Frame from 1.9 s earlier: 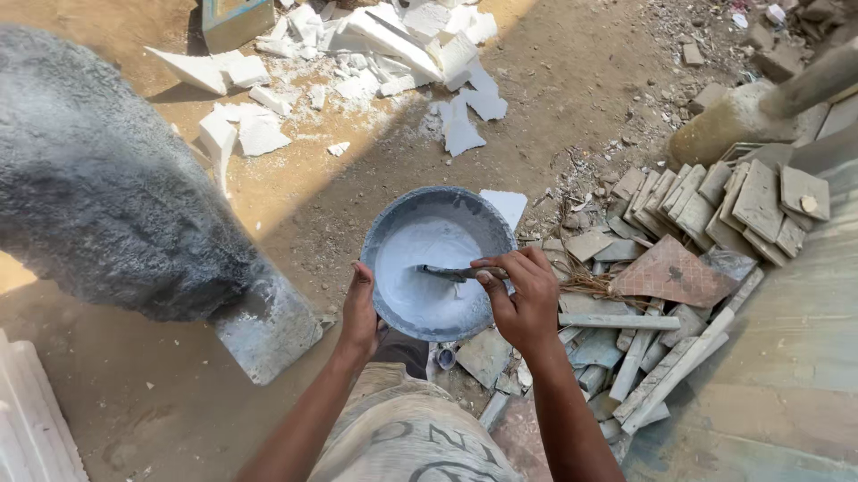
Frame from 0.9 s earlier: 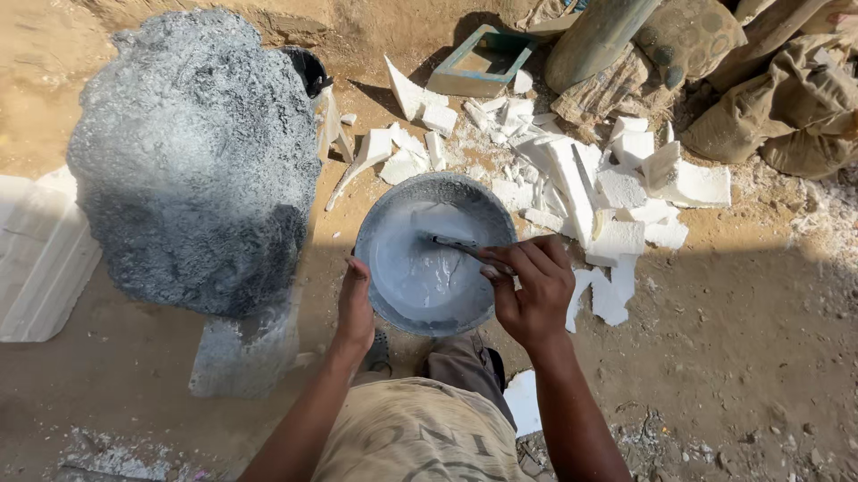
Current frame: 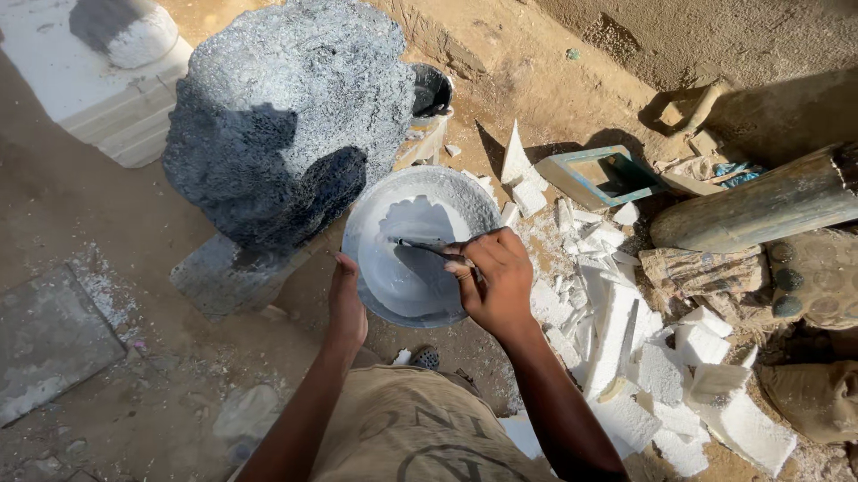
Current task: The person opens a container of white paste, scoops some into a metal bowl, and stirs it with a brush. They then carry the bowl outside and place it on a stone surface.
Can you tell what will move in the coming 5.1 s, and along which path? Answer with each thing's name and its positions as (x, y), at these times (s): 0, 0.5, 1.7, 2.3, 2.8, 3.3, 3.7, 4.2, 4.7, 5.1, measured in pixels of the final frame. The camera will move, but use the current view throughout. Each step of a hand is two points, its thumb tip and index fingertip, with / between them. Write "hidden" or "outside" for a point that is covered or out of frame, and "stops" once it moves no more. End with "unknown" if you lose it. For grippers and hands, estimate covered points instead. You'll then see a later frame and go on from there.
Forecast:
round grey bowl of white paste: (422, 246) (394, 226) (393, 219) (391, 226) (389, 202) (400, 208) (395, 203) (396, 217) (389, 219) (388, 227)
paintbrush with dark handle: (429, 249) (410, 254) (408, 257) (390, 210) (385, 252) (400, 192) (401, 261) (415, 194) (388, 279) (417, 206)
left hand: (342, 260)/(354, 247) (310, 247)/(329, 232) (315, 235)/(333, 233) (310, 246)/(322, 230) (304, 232)/(318, 216) (311, 232)/(322, 215) (306, 227)/(313, 211) (304, 241)/(315, 224) (309, 245)/(331, 247) (299, 253)/(309, 238)
right hand: (451, 264)/(452, 252) (434, 268)/(436, 259) (433, 265)/(436, 253) (411, 233)/(411, 222) (406, 245)/(408, 236) (407, 218)/(410, 208) (430, 275)/(432, 262) (436, 220)/(441, 214) (418, 288)/(415, 275) (442, 222)/(449, 213)

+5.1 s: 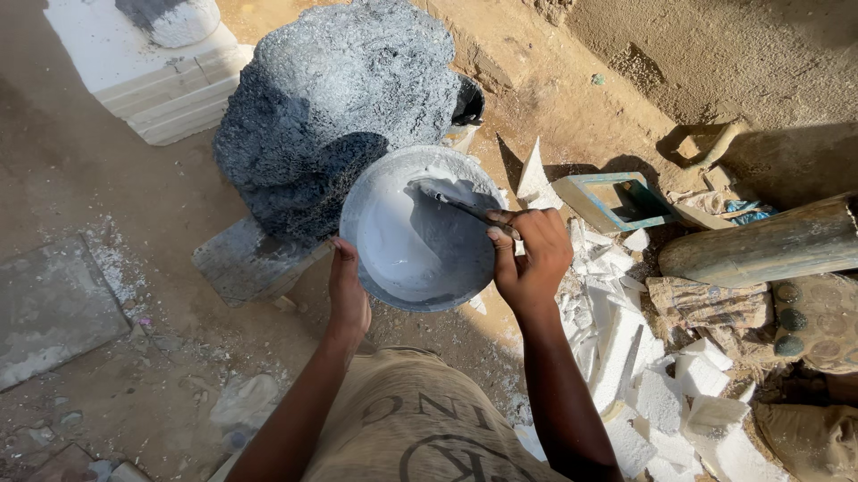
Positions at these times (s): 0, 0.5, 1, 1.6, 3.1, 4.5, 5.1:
round grey bowl of white paste: (422, 228) (421, 224) (422, 216) (415, 214) (405, 190) (375, 301) (282, 315)
paintbrush with dark handle: (469, 209) (516, 206) (519, 216) (541, 233) (497, 286) (423, 279) (321, 294)
left hand: (338, 244)/(342, 231) (339, 241)/(340, 231) (340, 237)/(345, 227) (338, 240)/(354, 222) (320, 219)/(325, 208) (301, 343)/(316, 319) (205, 356)/(232, 325)
right hand: (493, 226)/(500, 219) (608, 202)/(582, 206) (612, 210)/(588, 217) (635, 221)/(619, 232) (532, 354)/(531, 329) (447, 251)/(420, 233) (313, 279)/(310, 259)

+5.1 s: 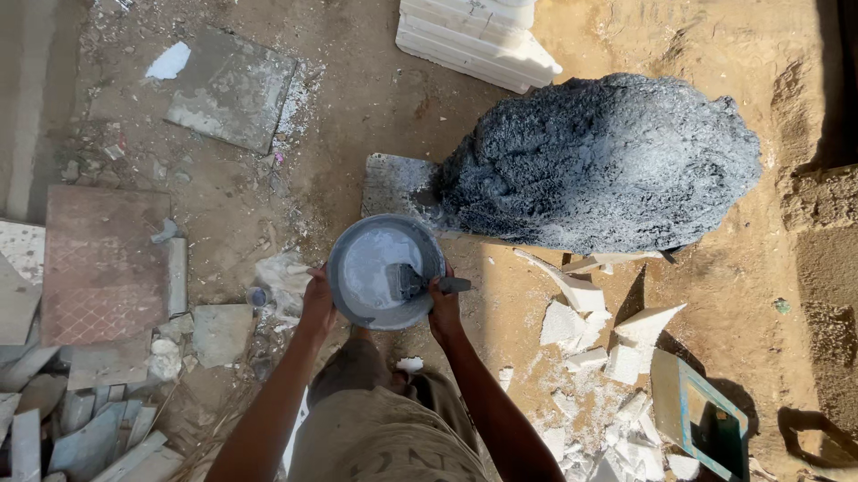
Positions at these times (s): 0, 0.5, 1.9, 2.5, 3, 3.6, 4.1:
round grey bowl of white paste: (386, 272) (387, 214) (392, 200) (384, 199) (382, 197) (382, 197) (386, 212)
paintbrush with dark handle: (424, 283) (411, 230) (414, 222) (403, 221) (398, 222) (401, 222) (408, 232)
left hand: (316, 252)/(347, 243) (317, 180)/(362, 183) (362, 205)/(358, 202) (348, 198)/(345, 197) (345, 184)/(343, 191) (334, 169)/(357, 176) (339, 187)/(356, 192)
right hand: (432, 268)/(439, 248) (425, 214)/(433, 207) (456, 353)/(463, 355) (443, 348)/(445, 345) (450, 361)/(451, 362) (388, 227)/(402, 217) (397, 228)/(418, 213)

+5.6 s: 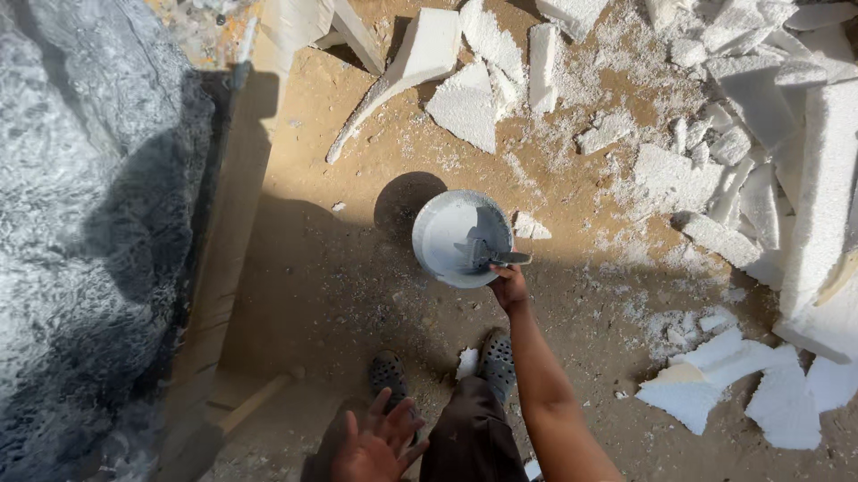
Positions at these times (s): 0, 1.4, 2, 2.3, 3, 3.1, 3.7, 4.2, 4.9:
round grey bowl of white paste: (463, 238) (472, 207) stops
large grey textured artificial rock: (87, 228) (87, 228) (87, 228) (87, 228) (87, 228) (141, 136) (73, 170) outside outside
left hand: (345, 410)/(384, 394) outside/(288, 399) outside outside unknown
right hand: (490, 262)/(497, 236) outside (675, 263)/(710, 181) (606, 122)/(630, 75) unknown

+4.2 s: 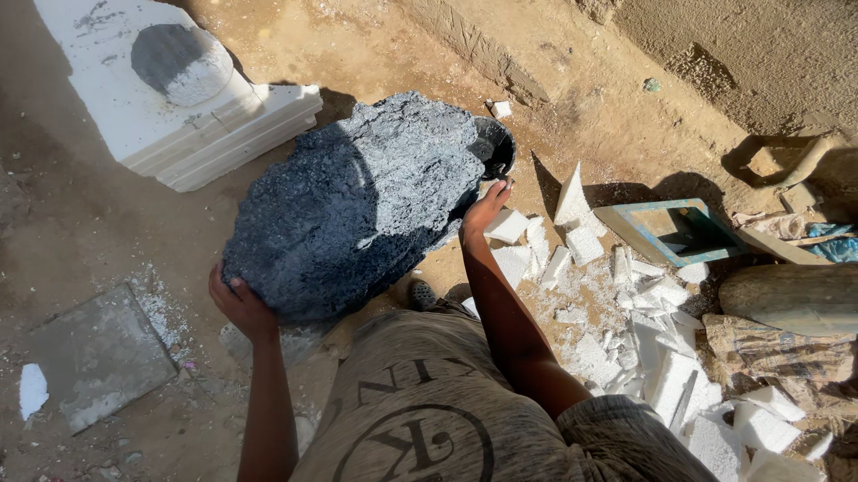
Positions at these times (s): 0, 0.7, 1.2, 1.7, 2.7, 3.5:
large grey textured artificial rock: (351, 208) (336, 209) (357, 205) (357, 205) (357, 205) (371, 192)
left hand: (226, 265)/(212, 248) (204, 274)/(187, 254) (173, 284)/(139, 268) (220, 383)/(224, 378) (197, 281)/(207, 260) (206, 261)/(229, 237)
right hand: (512, 168)/(518, 164) (559, 212)/(526, 180) (540, 235)/(515, 220) (511, 310)/(507, 312) (518, 165)/(503, 162) (501, 153)/(475, 148)

